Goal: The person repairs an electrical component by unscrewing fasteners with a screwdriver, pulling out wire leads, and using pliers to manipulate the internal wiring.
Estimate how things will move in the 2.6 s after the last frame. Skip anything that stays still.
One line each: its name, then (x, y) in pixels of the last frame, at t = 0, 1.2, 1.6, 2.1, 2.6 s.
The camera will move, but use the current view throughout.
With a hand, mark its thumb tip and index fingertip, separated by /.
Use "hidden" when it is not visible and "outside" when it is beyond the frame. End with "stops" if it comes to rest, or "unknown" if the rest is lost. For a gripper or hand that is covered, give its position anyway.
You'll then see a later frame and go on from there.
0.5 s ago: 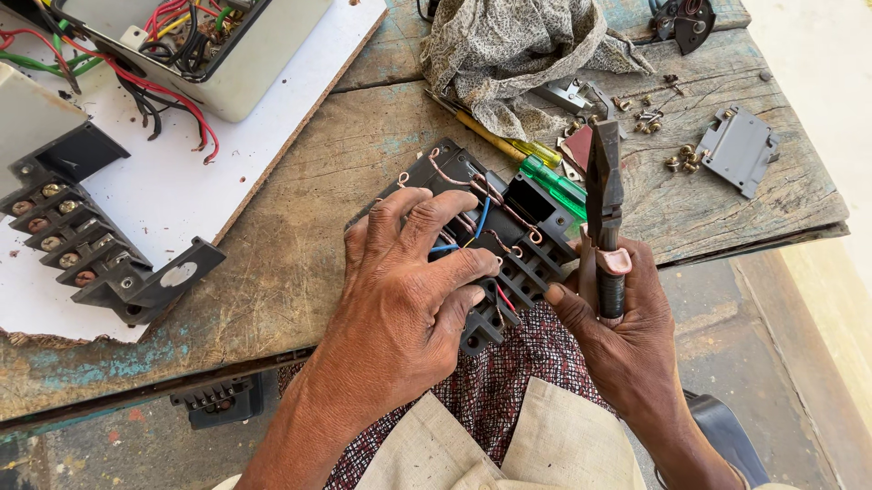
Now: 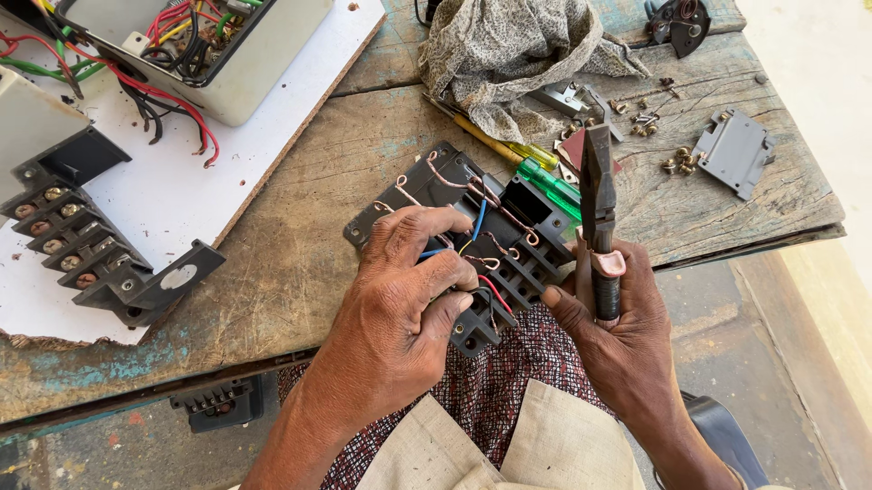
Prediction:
black-handled pliers: (598, 227) (589, 210) stops
left hand: (463, 305)/(470, 291) (523, 279)/(517, 223) (521, 274)/(518, 227) (522, 275)/(522, 228) (513, 268)/(537, 216)
right hand: (546, 295)/(577, 251) (556, 272)/(567, 248) stops

